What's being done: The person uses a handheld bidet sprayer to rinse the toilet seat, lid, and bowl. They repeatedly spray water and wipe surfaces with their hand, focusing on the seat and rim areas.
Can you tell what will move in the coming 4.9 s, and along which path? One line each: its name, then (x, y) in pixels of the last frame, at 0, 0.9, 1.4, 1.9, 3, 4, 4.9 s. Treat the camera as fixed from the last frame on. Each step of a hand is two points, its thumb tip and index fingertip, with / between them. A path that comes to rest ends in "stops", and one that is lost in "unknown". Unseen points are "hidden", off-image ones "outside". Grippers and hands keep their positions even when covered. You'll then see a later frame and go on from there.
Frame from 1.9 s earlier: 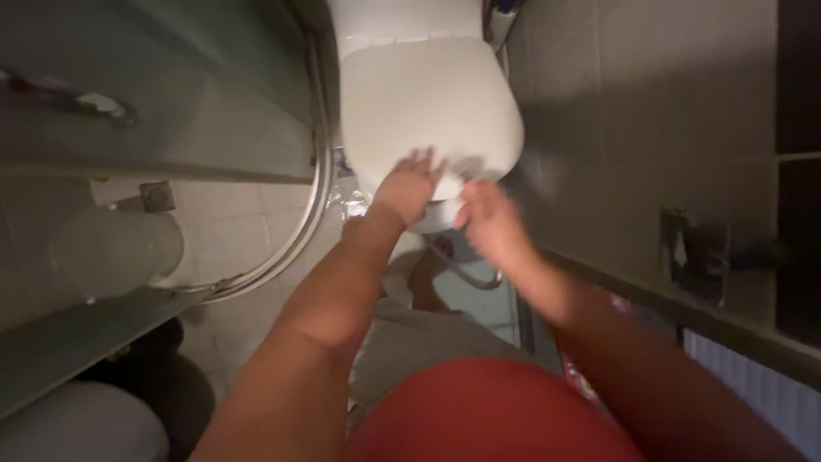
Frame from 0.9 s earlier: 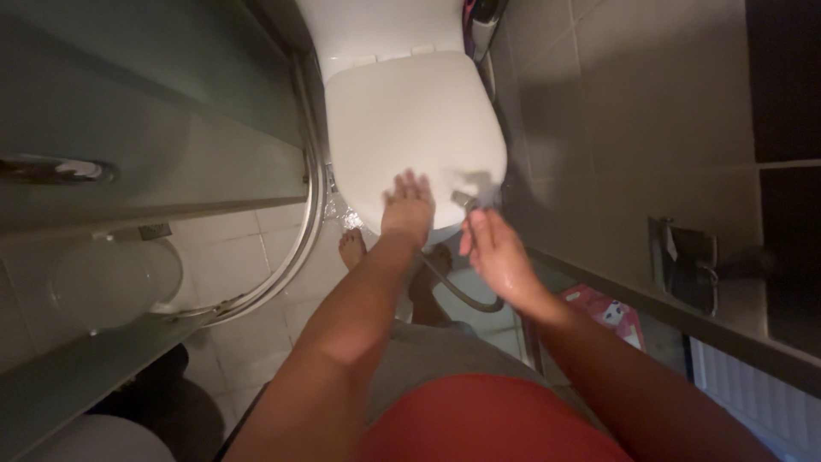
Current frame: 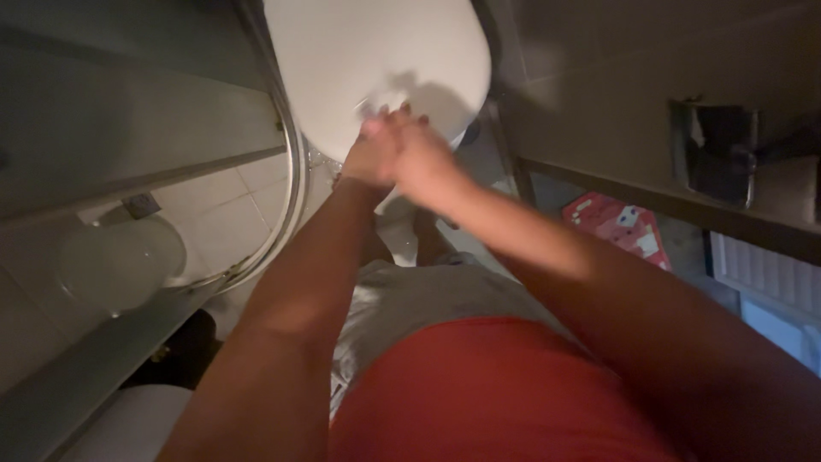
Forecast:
chrome handheld bidet sprayer: (373, 118) (374, 119) (333, 142) (342, 98) (289, 20) (342, 52) (468, 60)
white toilet lid: (378, 58) (379, 41) (374, 32) (377, 37) (379, 43) (379, 32) (377, 35)
left hand: (405, 153)/(415, 111) (411, 144)/(413, 106) (418, 136)/(410, 101) (413, 135)/(414, 101) (414, 127)/(413, 95) (411, 131)/(416, 97) (405, 129)/(413, 96)
right hand: (375, 146)/(371, 137) (392, 133)/(395, 137) (361, 147)/(364, 144) (368, 109)/(372, 113) (300, 44)/(306, 51) (365, 54)/(366, 63) (464, 71)/(453, 97)

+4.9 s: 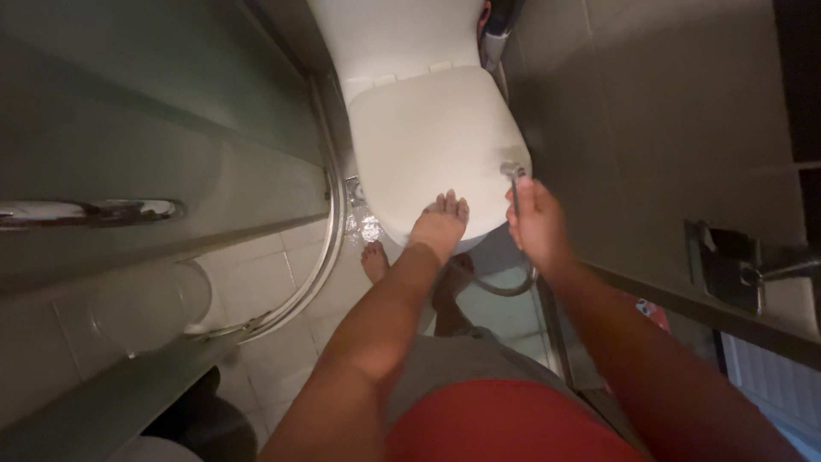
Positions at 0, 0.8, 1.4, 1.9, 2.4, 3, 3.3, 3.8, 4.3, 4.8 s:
chrome handheld bidet sprayer: (516, 182) (576, 116) (525, 121) (478, 137) (425, 136) (450, 117) (451, 128) (452, 127) (444, 128) (416, 142)
white toilet lid: (439, 151) (439, 152) (435, 154) (439, 151) (442, 153) (451, 145) (450, 145) (462, 126) (457, 107) (462, 115)
left hand: (451, 224)/(460, 199) (448, 221)/(454, 202) (451, 216)/(455, 199) (451, 218)/(458, 202) (474, 202)/(475, 179) (474, 196)/(476, 174) (463, 188)/(464, 163) (447, 130)/(439, 134) (431, 105)/(434, 97) (428, 133)/(412, 108)
right hand: (513, 190)/(500, 207) (592, 109)/(560, 136) (537, 129)/(517, 142) (490, 150)/(470, 160) (441, 152)/(426, 162) (460, 135)/(443, 147) (465, 140)/(450, 150) (461, 143)/(451, 160) (457, 141)/(445, 159) (418, 159)/(416, 159)

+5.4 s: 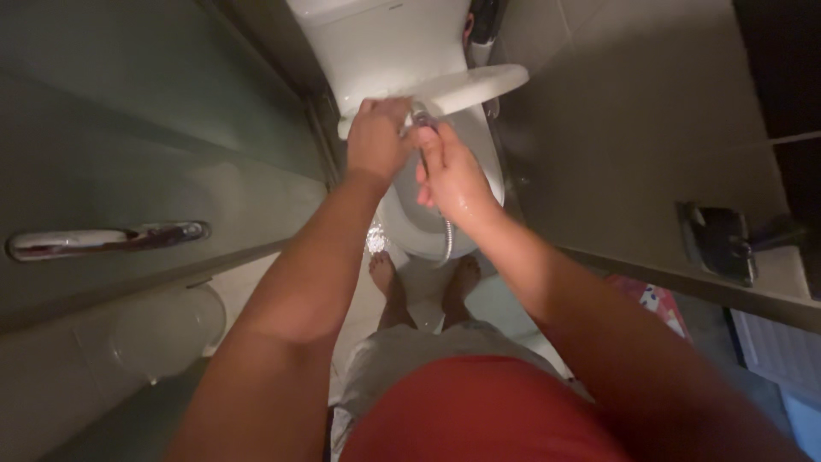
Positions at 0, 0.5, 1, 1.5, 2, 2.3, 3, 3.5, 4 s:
chrome handheld bidet sprayer: (422, 122) (487, 109) (405, 129) (401, 124) (386, 101) (373, 68) (372, 43) (370, 60) (384, 97)
white toilet lid: (436, 99) (439, 92) (431, 76) (433, 75) (435, 55) (424, 26) outside stops
left hand: (420, 126)/(411, 100) (426, 110)/(441, 89) (416, 93)/(386, 88) (393, 101)/(402, 74) (399, 64)/(379, 46) (348, 20)/(344, 4) (355, 8)/(365, 17) (347, 58)/(374, 64) (381, 113)/(395, 107)
right hand: (431, 127)/(421, 136) (483, 117)/(467, 135) (424, 138)/(414, 154) (409, 132)/(403, 153) (393, 111)/(390, 134) (382, 79)/(378, 106) (383, 56)/(380, 73) (377, 63)/(377, 73) (365, 37)/(355, 42)

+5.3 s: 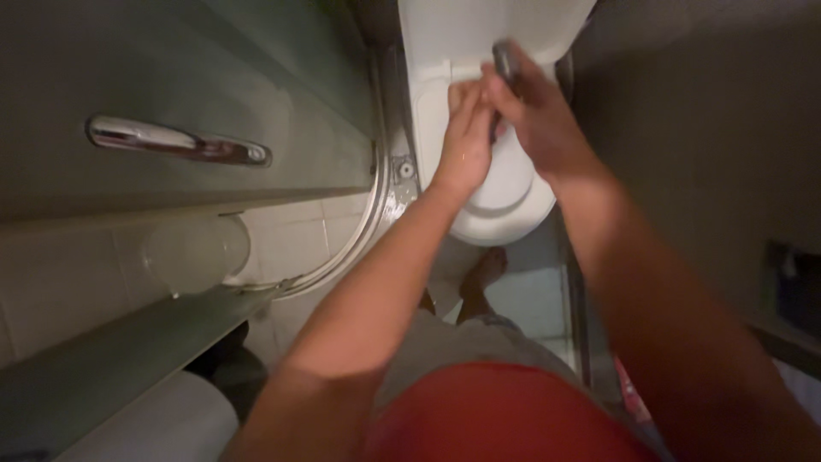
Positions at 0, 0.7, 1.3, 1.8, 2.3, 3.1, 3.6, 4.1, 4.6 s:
chrome handheld bidet sprayer: (503, 74) (491, 116) (518, 101) (534, 98) (564, 93) (544, 106) (580, 110) (600, 111) (591, 94)
left hand: (487, 98)/(496, 76) (471, 74)/(472, 52) (477, 45)/(474, 21) (453, 30)/(467, 32) (454, 26)/(476, 31) (475, 30)/(494, 36) (452, 37)/(464, 37) (444, 48)/(462, 48) (437, 49)/(453, 53)
right hand: (492, 81)/(499, 46) (486, 140)/(481, 133) (508, 131)/(502, 118) (521, 136)/(525, 105) (548, 130)/(544, 104) (543, 141)/(550, 106) (569, 135)/(553, 128) (597, 126)/(575, 123) (597, 103)/(569, 106)

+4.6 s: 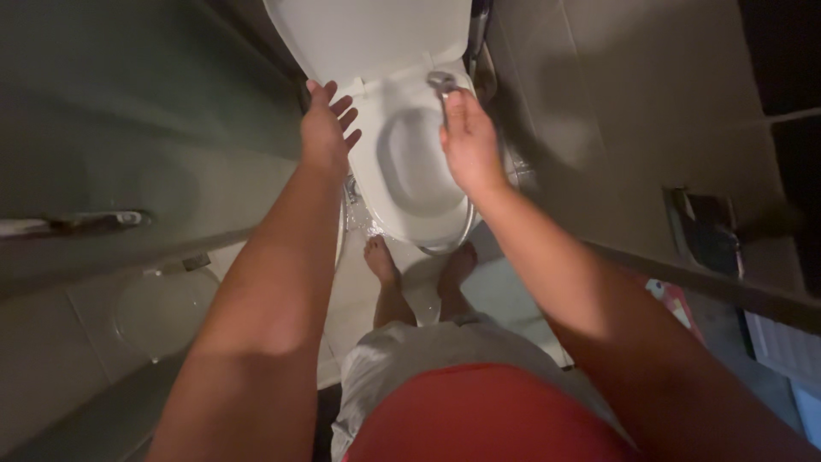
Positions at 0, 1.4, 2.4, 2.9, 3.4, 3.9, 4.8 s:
chrome handheld bidet sprayer: (445, 89) (505, 20) (375, 116) (395, 150) (413, 181) (430, 210) (476, 209)
left hand: (312, 84)/(334, 84) (327, 71)/(344, 77) (362, 99)/(372, 104) unknown
right hand: (450, 95)/(435, 104) (509, 20)/(493, 31) (380, 116)/(376, 130) (405, 175)/(404, 180) (431, 191)/(432, 207) (437, 209)/(427, 220) (482, 208)/(473, 217)

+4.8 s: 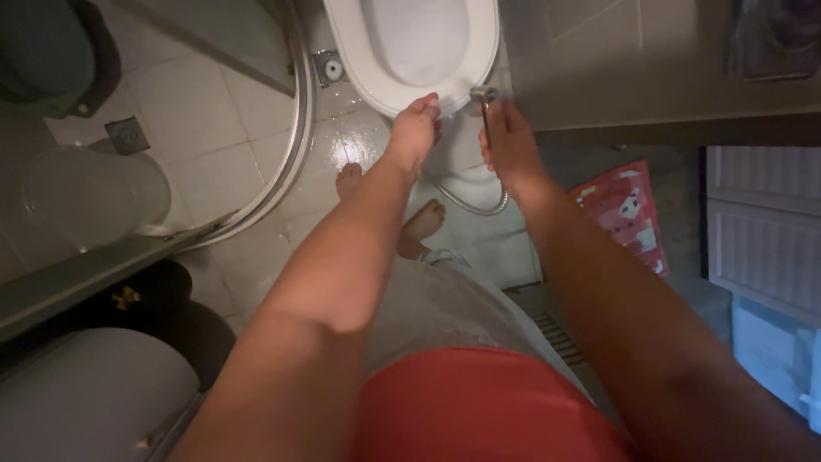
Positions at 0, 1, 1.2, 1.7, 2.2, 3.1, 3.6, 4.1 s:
chrome handheld bidet sprayer: (485, 105) (510, 84) (512, 75) (503, 17) outside outside outside outside
left hand: (434, 102)/(439, 96) (494, 68)/(503, 70) (492, 64)/(501, 69) (484, 6)/(501, 16) outside outside outside outside
right hand: (494, 104)/(478, 115) (512, 93)/(504, 93) (513, 86)/(505, 84) (510, 24)/(496, 26) outside outside outside outside

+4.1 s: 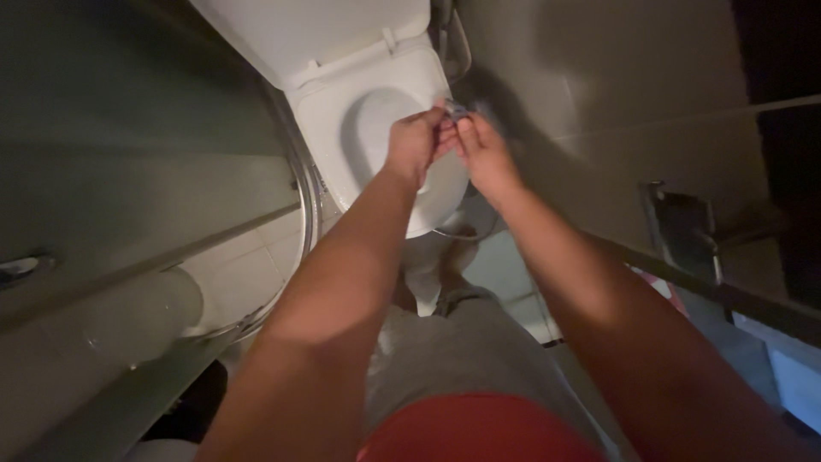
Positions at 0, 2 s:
left hand: (440, 105)/(450, 117) (391, 221)/(387, 224)
right hand: (462, 121)/(452, 125) (414, 222)/(413, 238)

